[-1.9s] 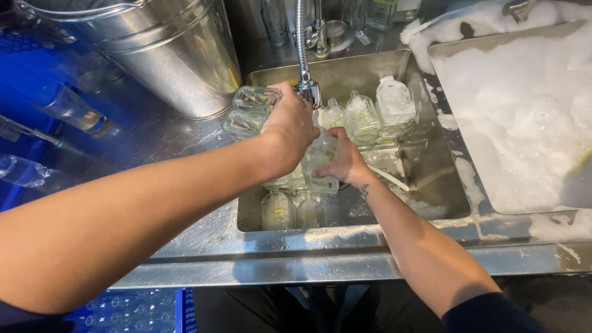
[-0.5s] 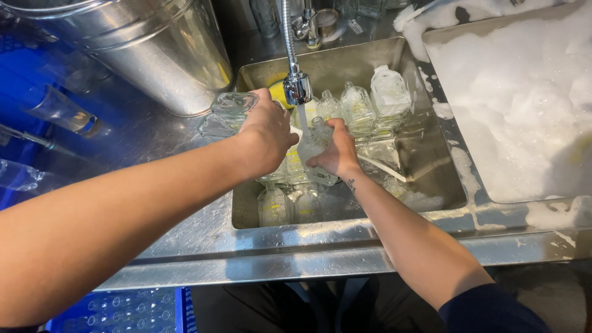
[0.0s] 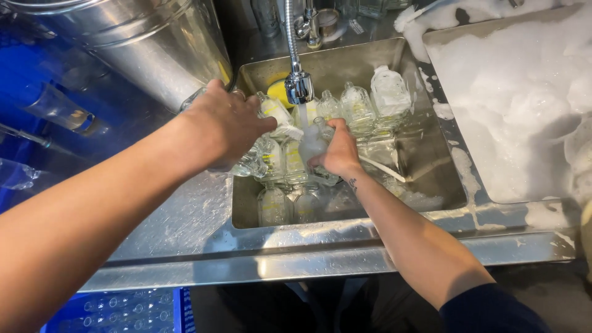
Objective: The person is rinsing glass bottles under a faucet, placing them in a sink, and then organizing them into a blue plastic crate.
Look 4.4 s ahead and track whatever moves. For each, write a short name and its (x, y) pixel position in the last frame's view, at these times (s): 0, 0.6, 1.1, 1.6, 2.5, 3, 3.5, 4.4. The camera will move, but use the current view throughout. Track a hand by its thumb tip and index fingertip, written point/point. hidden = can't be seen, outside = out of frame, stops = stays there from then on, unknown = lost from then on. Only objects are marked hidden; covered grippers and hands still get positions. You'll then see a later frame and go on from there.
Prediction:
pair of clear glass bottles: (231, 148) (208, 139) (208, 136) (146, 156) (153, 153) stops
left hand: (225, 141)/(266, 130) (196, 170)/(235, 94) (219, 159)/(198, 96) (168, 156)/(108, 143) (294, 158)/(294, 146) (299, 166)/(296, 147) (298, 155)/(300, 137) (306, 141)/(303, 149)
right hand: (310, 166)/(329, 127) (308, 162)/(330, 122) (306, 168)/(319, 124) (303, 176)/(303, 131) (320, 167)/(317, 119) (323, 166)/(318, 120) (329, 163)/(322, 116) (328, 161)/(316, 117)

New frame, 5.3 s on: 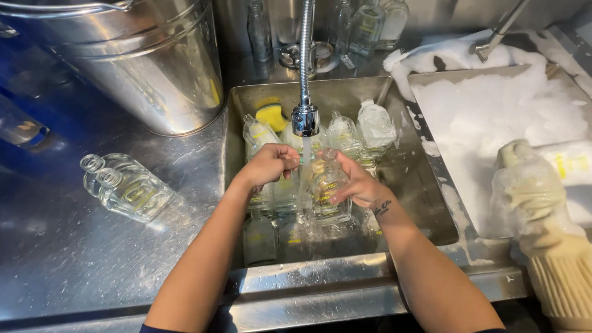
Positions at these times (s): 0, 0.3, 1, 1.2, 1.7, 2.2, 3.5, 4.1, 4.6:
pair of clear glass bottles: (128, 188) (128, 188) (128, 188) (128, 188) (128, 188) (131, 189) (295, 190) (304, 186) (306, 190)
pair of clear glass bottles: (326, 188) (322, 198) (319, 199) (315, 198) (307, 189) (310, 187) (379, 137) (382, 134) (382, 134)
small teal label scrap: (301, 162) hidden hidden hidden hidden hidden hidden hidden (283, 81)
left hand: (296, 163)/(300, 162) (287, 119)/(290, 119) (256, 76)/(261, 73) (262, 95)/(265, 90) (129, 217)/(70, 216) (161, 194)/(91, 173) (315, 208)/(292, 171) (322, 210)/(297, 159) (322, 212)/(296, 165)
right hand: (329, 205)/(319, 157) (320, 216)/(316, 163) (318, 212)/(316, 163) (309, 216)/(311, 166) (300, 206)/(312, 159) (301, 200)/(318, 156) (408, 143)/(388, 140) (408, 138)/(391, 131) (411, 137)/(393, 131)

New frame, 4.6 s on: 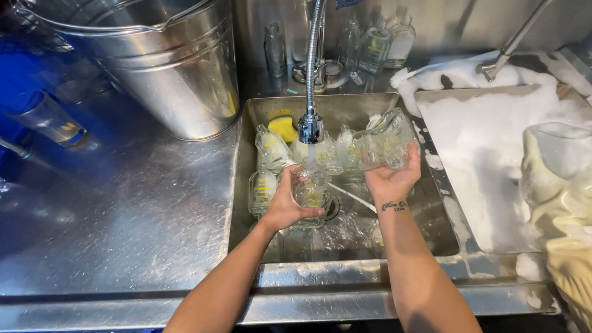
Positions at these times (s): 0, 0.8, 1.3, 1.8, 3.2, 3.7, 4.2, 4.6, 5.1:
pair of clear glass bottles: (310, 192) (314, 195) (315, 196) (312, 196) hidden (299, 206) (301, 195) stops
pair of clear glass bottles: (385, 143) (391, 82) (383, 69) (402, 105) hidden (363, 174) (393, 154) stops
right hand: (411, 147)/(396, 142) (413, 85)/(391, 82) (405, 75)/(381, 74) (431, 103)/(404, 103) unknown

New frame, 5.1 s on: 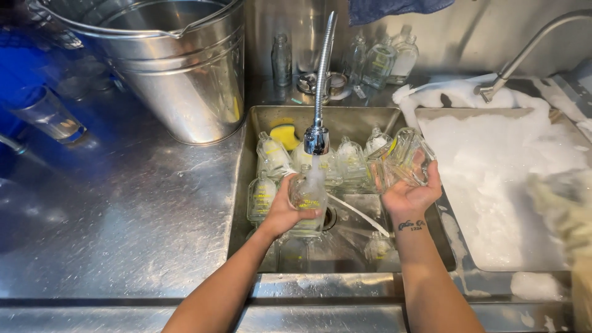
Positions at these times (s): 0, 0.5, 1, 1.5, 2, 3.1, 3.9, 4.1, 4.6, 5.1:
pair of clear glass bottles: (308, 197) (322, 186) (259, 182) (254, 151) (222, 161) (228, 117) (241, 97) (238, 115) (241, 139) (225, 151)
pair of clear glass bottles: (401, 160) (408, 156) (321, 206) (313, 204) (317, 203) stops
left hand: (323, 211)/(300, 175) (311, 208)/(333, 174) (239, 197)/(286, 171) (251, 170)/(296, 159) (251, 181)/(274, 180) (261, 147)/(264, 139) (273, 141)/(281, 118) (270, 152)/(267, 137) (261, 181)/(284, 166) (215, 182)/(277, 173)
right hand: (434, 158)/(418, 148) (422, 156)/(425, 150) (319, 224)/(317, 176) (312, 227)/(313, 181) (312, 225)/(312, 184) (316, 223)/(316, 179) (313, 224)/(319, 174) (313, 223)/(315, 177) (311, 219)/(317, 174) (313, 215)/(325, 178)

